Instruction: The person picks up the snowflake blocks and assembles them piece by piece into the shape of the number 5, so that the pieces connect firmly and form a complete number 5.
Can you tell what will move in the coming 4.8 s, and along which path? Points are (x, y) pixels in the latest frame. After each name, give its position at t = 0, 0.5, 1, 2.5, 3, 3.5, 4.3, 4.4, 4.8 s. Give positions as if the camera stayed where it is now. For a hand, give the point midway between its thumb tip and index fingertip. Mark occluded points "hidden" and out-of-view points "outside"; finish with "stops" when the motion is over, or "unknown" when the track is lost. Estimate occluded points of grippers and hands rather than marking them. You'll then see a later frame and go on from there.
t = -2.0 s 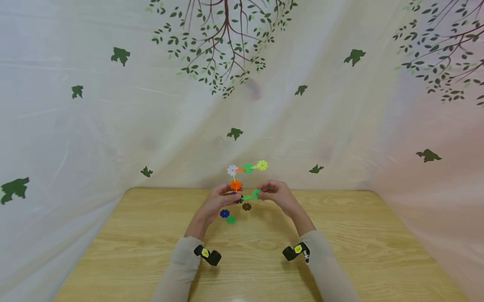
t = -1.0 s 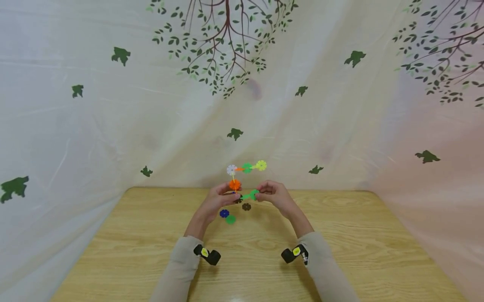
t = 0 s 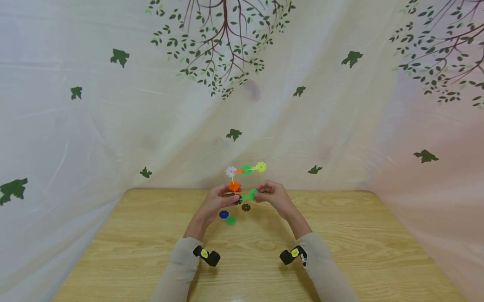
multicolored snowflake block assembly: (234, 186) (234, 184) (231, 185) (232, 193) (231, 194) (220, 191) stops
green snowflake block: (253, 195) (251, 195) (251, 195) (249, 198) (250, 196) (241, 191) (241, 197) stops
left hand: (240, 192) (240, 190) (240, 191) (250, 199) (250, 197) (240, 193) stops
right hand: (255, 193) (254, 194) (253, 193) (251, 195) (252, 194) (249, 204) (248, 212) (249, 213) (249, 204)

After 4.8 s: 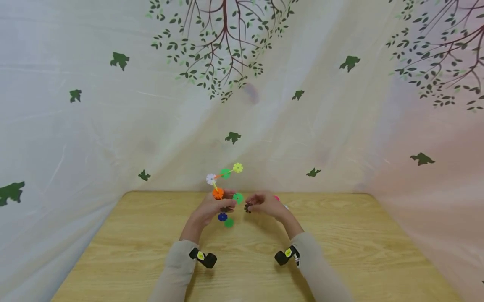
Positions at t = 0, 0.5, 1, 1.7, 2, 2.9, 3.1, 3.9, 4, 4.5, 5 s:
multicolored snowflake block assembly: (219, 194) (216, 192) (216, 192) (217, 192) (217, 192) (217, 192) (216, 192) (216, 191) (217, 192) (210, 191) (209, 189)
green snowflake block: (237, 198) (237, 194) (236, 195) (237, 195) (237, 195) (238, 196) (237, 196) (239, 192) (239, 192) (232, 191) (231, 189)
brown snowflake block: (247, 207) (246, 196) (245, 195) (245, 195) (245, 196) (245, 197) (245, 197) (246, 193) (246, 193) (240, 194) (238, 192)
left hand: (237, 198) (237, 193) (236, 193) (237, 192) (236, 192) (237, 193) (236, 192) (237, 190) (237, 191) (232, 190) (230, 188)
right hand: (248, 206) (247, 197) (246, 196) (246, 196) (246, 196) (246, 198) (246, 198) (246, 194) (247, 194) (242, 203) (234, 223)

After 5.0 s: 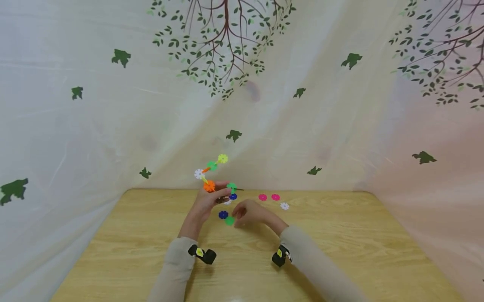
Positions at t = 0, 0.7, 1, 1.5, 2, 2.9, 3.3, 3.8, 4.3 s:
green snowflake block: (229, 221) (236, 219) (246, 198) (248, 189) (246, 190) stops
right hand: (234, 220) (238, 216) (246, 195) (250, 185) stops

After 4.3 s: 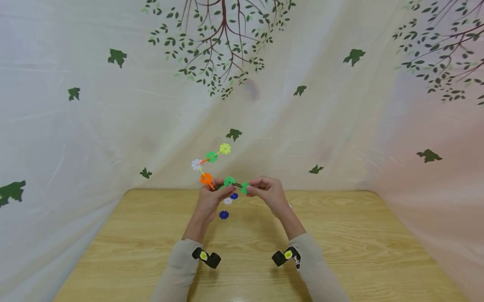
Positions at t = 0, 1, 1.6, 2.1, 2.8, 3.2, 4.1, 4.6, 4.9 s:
multicolored snowflake block assembly: (206, 180) (212, 189) (217, 218) (216, 226) (217, 229) stops
green snowflake block: (230, 182) (234, 187) (236, 207) (229, 214) (229, 213) stops
brown snowflake block: (237, 185) (242, 188) (242, 205) (235, 209) (234, 207) (232, 207) stops
green snowflake block: (244, 189) (249, 189) (248, 202) (241, 205) (240, 201) (237, 199) stops
left hand: (231, 185) (215, 174) (206, 175) (238, 201) stops
right hand: (247, 186) (251, 187) (249, 200) (241, 202) (249, 196) (271, 192) (288, 205) (286, 206) (282, 205)

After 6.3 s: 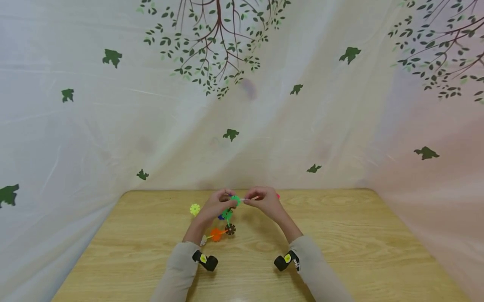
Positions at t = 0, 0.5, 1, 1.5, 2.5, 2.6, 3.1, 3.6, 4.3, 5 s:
pink snowflake block: (278, 196) (278, 196) (278, 196) (278, 196) (278, 196) (278, 196) (278, 196) (278, 196) (278, 200) (259, 198)
right hand: (245, 200) (244, 200) (244, 201) (243, 202) (240, 204) (241, 204) (258, 195) (275, 198) (278, 201) (259, 196)

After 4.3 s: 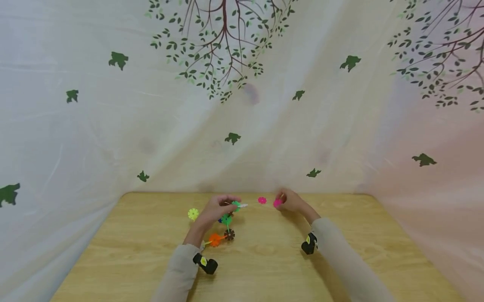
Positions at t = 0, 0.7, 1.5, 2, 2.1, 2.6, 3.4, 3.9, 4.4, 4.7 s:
pink snowflake block: (278, 203) (260, 200) (256, 204) (254, 203) (254, 203) (253, 203) (253, 204) (250, 203) stops
right hand: (278, 204) (259, 198) (255, 201) (254, 201) (253, 201) (253, 201) (253, 202) (250, 201) (251, 202) (262, 204)

